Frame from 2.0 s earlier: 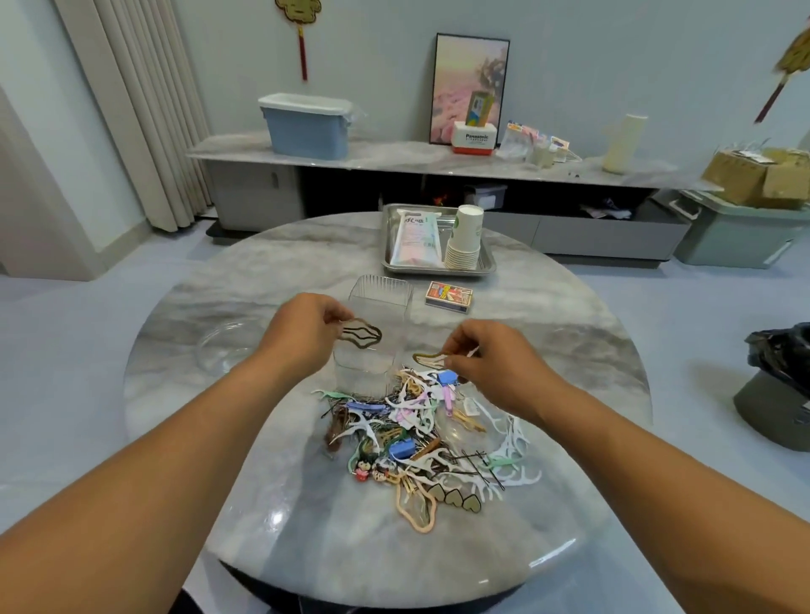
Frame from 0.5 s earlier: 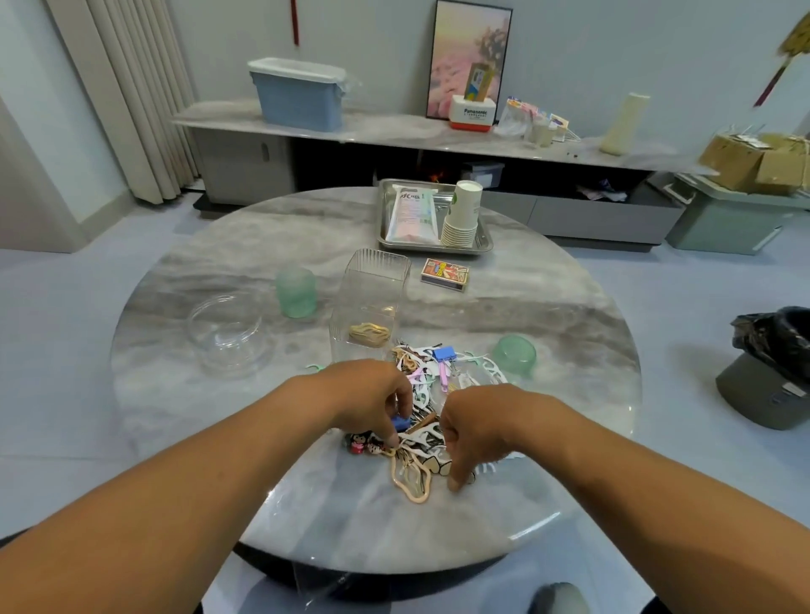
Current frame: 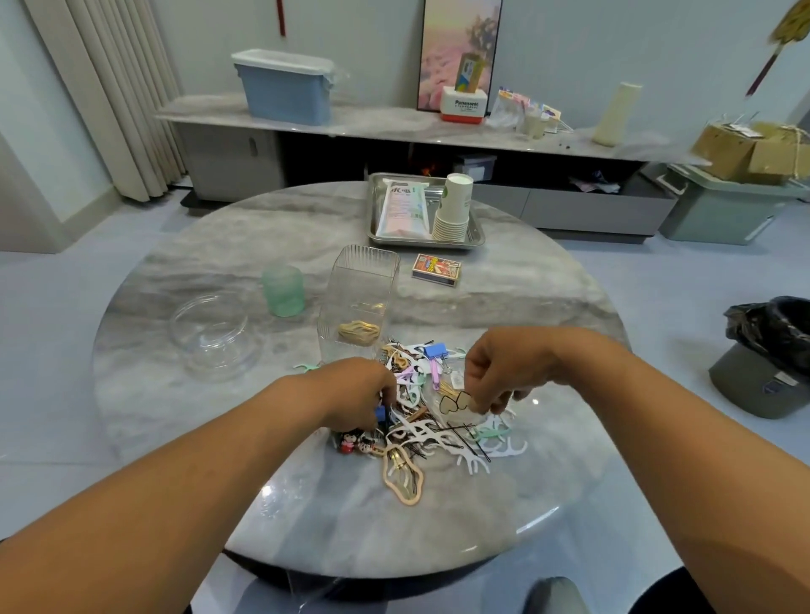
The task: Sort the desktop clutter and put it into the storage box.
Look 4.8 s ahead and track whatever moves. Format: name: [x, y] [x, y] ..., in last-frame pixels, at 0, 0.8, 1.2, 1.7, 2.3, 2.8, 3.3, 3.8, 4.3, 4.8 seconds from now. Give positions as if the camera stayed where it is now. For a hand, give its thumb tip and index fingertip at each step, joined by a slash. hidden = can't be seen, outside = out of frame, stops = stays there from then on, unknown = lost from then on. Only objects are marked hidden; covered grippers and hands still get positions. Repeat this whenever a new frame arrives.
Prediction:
heart-pattern hair clip: [457, 403] [363, 294] [358, 306] [351, 320] [351, 320] [351, 320] [351, 320] [351, 320] [351, 320] hidden
small tan hair clip: [399, 360] [399, 360] [399, 360] [399, 360] [420, 343] [437, 329] [428, 340] [431, 332] [358, 267] [354, 319]
small pink hair clip: [435, 371] [435, 371] [435, 371] hidden hidden hidden [450, 374] [441, 356] [379, 266] hidden
left hand: [375, 417]/[393, 404] [352, 313]/[348, 287] [388, 363]/[385, 346] [384, 349]/[403, 339] [420, 356]/[413, 345] [439, 340]/[431, 338] [424, 353]/[418, 354] [426, 330]/[426, 332] [346, 266]/[355, 264] [324, 266]/[329, 261]
right hand: [476, 408]/[479, 399] [376, 281]/[373, 275] [436, 357]/[444, 353] [453, 371]/[468, 368] [466, 346]/[476, 336] [463, 348]/[473, 339] [458, 379]/[453, 360] [455, 373]/[454, 360] [382, 261]/[379, 265] [409, 275]/[400, 274]

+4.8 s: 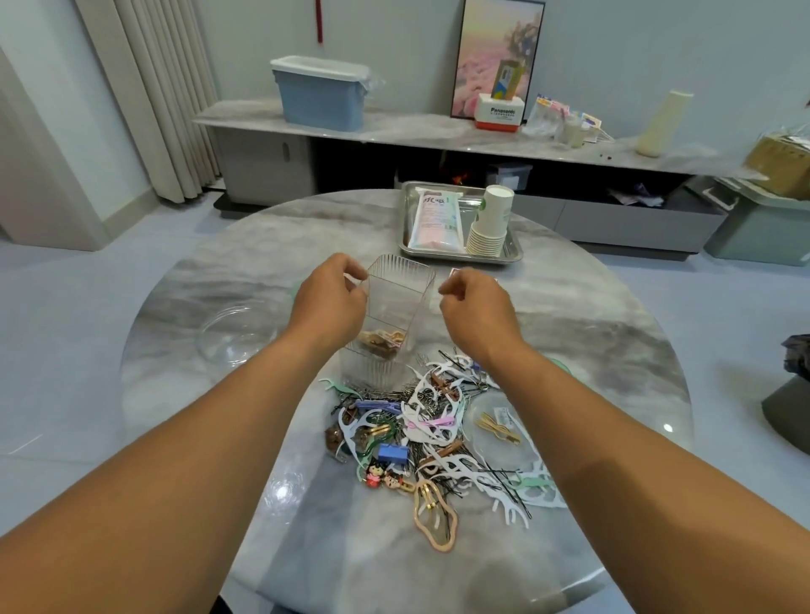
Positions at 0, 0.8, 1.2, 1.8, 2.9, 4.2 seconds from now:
tan lettered hair clip: hidden hidden [419, 379] [433, 379] hidden [386, 392]
dark green open-frame hair clip: hidden hidden hidden hidden [440, 347] [390, 384]
slim periwinkle hair clip: [378, 406] hidden hidden hidden [436, 347] [385, 409]
left hand: [358, 282]/[364, 276] [373, 416]/[376, 405] [377, 426]/[378, 404] [389, 441]/[391, 408] [396, 369]/[402, 367] [399, 356]/[399, 380]
right hand: [447, 294]/[438, 292] [387, 413]/[386, 399] [432, 382]/[438, 381] [445, 391]/[452, 381] [446, 349]/[453, 343] [460, 374]/[469, 375]

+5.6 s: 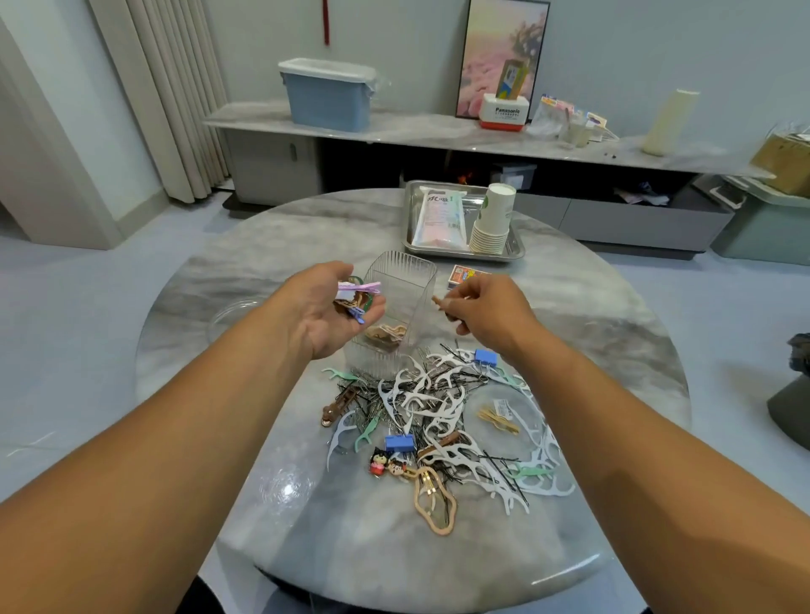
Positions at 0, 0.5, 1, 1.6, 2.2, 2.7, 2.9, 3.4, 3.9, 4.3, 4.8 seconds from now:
slim periwinkle hair clip: [356, 313] [402, 312] hidden hidden hidden hidden hidden [383, 308] stops
long lilac-pink hair clip: [359, 287] [387, 288] [390, 290] [385, 304] [380, 318] [380, 318] [380, 318] [380, 318] [380, 318] hidden hidden
dark brown hair clip: [338, 406] [338, 406] [338, 406] [338, 406] [338, 406] [338, 406] [338, 406] [338, 406] [351, 379] [394, 274] hidden
left hand: [356, 272]/[367, 284] [337, 211]/[385, 287] [366, 226]/[383, 283] [340, 320]/[352, 301] [379, 337]/[373, 316] [384, 335]/[378, 321] [381, 332]/[373, 323] [339, 383]/[332, 377] [349, 380]/[335, 377] [398, 286]/[392, 280] [397, 373]/[394, 356]
right hand: [444, 301]/[448, 305] [435, 275]/[424, 263] [419, 319]/[414, 318] [377, 335]/[367, 338] [372, 366]/[380, 356] [397, 362]/[389, 356] [387, 352]/[392, 345] [414, 287]/[409, 276] [441, 276]/[433, 273] [485, 314]/[465, 306] [483, 364]/[472, 348]

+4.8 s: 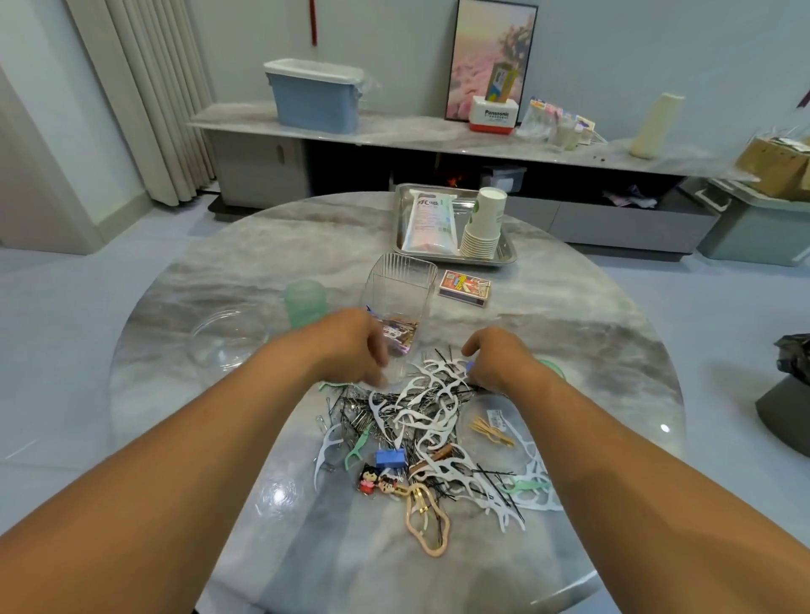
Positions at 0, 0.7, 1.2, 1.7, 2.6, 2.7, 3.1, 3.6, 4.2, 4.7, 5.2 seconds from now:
blue binder clip: [470, 366] [469, 373] [470, 344] [473, 350] [419, 253] [430, 234] [417, 281] [407, 315] stops
blue binder clip: [390, 458] [408, 440] [403, 431] [406, 443] [416, 267] [424, 249] [416, 293] hidden hidden hidden hidden
cartoon figure hair clip: [377, 482] [377, 482] [377, 482] [377, 482] [377, 482] [377, 482] [377, 482] [377, 482] [376, 487] [397, 444] [418, 403]
brown bar hair clip: [440, 453] [440, 453] [440, 453] [440, 453] [440, 453] [440, 453] [440, 453] [440, 453] [433, 429] [441, 393] [426, 386]
left hand: [387, 384]/[385, 366] [405, 439]/[392, 437] [388, 363]/[390, 364] [410, 470]/[406, 431] [400, 315]/[394, 285] [376, 303]/[379, 276] [361, 332]/[357, 306] [351, 342]/[343, 321] [423, 497]/[410, 465] [394, 469]/[396, 455] [419, 370]/[420, 370]
right hand: [476, 371]/[464, 355] [468, 392]/[467, 376] [466, 339]/[460, 328] [466, 340]/[454, 328] [433, 258]/[444, 255] [442, 246]/[451, 240] [424, 270]/[423, 259] [460, 374]/[454, 364] [451, 429]/[451, 417] [463, 392]/[469, 385] [441, 384]/[440, 373]

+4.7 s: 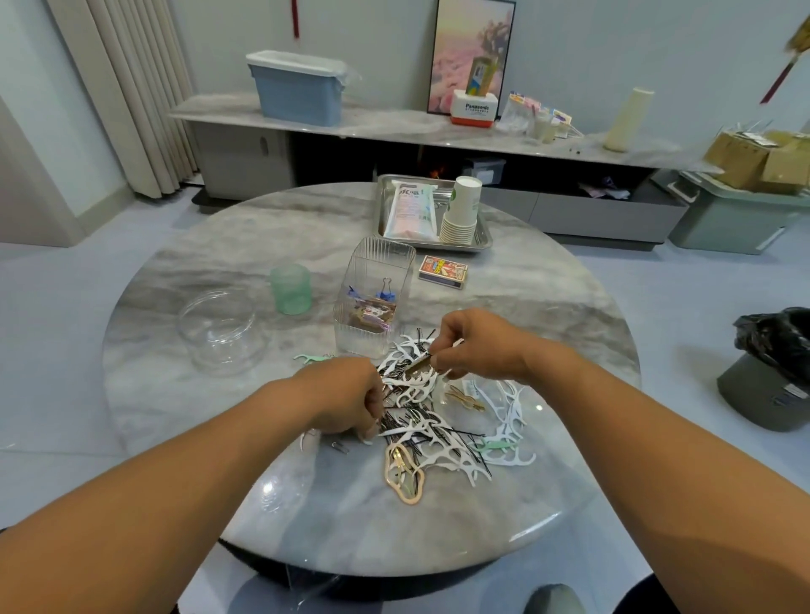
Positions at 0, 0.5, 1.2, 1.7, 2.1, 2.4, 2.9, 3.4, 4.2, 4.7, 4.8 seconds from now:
cartoon figure hair clip: [376, 407] [395, 370] [368, 370] [369, 364] [363, 355] [342, 364] [336, 373] [336, 317] [357, 270] hidden hidden
brown bar hair clip: [416, 362] [401, 353] [392, 346] [391, 339] [373, 347] [351, 358] [346, 367] [346, 312] [363, 260] hidden hidden
yellow-gold hair clip: [464, 398] [464, 398] [459, 399] [425, 342] [376, 351] [349, 361] [344, 370] [349, 315] [363, 258] [390, 289] [390, 289]
peach cloud-shaped hair clip: [404, 473] [404, 473] [404, 473] [404, 473] [404, 473] [404, 474] [414, 457] [406, 311] hidden hidden hidden
left hand: [374, 431]/[375, 418] [396, 340]/[397, 341] [392, 368]/[398, 361] [394, 351]/[398, 351] [402, 328]/[414, 333] [376, 341]/[374, 347] [368, 353]/[363, 361] [362, 286]/[371, 303] [350, 221]/[380, 267] [333, 207]/[357, 273] [334, 209]/[355, 270]
right hand: [437, 361]/[443, 354] [415, 351]/[414, 342] [461, 401]/[466, 388] [419, 350]/[432, 350] [395, 332]/[387, 328] [386, 443]/[415, 420] [399, 431]/[396, 418] [421, 301]/[422, 305] [415, 260]/[409, 253] [436, 275]/[427, 269] [452, 276]/[440, 270]

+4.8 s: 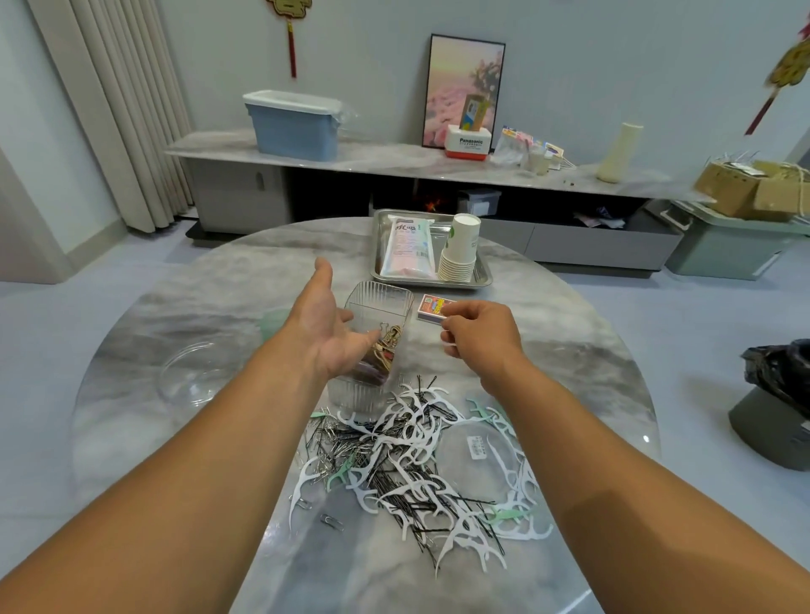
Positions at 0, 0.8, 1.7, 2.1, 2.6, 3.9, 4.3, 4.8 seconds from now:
clear ribbed storage box: [371, 348] [371, 348] [371, 348] [366, 338] [350, 328] stops
clear round plastic lid: [475, 460] [472, 459] [470, 388] [502, 357] [467, 355] stops
pile of floss picks and black hairpins: [402, 466] [402, 466] [402, 466] [402, 466] [418, 472] [426, 486] [429, 487] [420, 503]
left hand: [328, 258]/[351, 318] [426, 360]/[438, 346] [424, 361]/[438, 363] [407, 371]/[413, 353] [416, 385]/[406, 353] [404, 448]/[397, 409] [400, 433]/[391, 393] [389, 440]/[406, 423]
right hand: [454, 323]/[441, 317] [437, 475]/[476, 433] [461, 365]/[457, 387] [507, 328]/[520, 335] [486, 386]/[496, 353] [452, 452]/[452, 414] [465, 388]/[471, 371] [433, 463]/[425, 435]

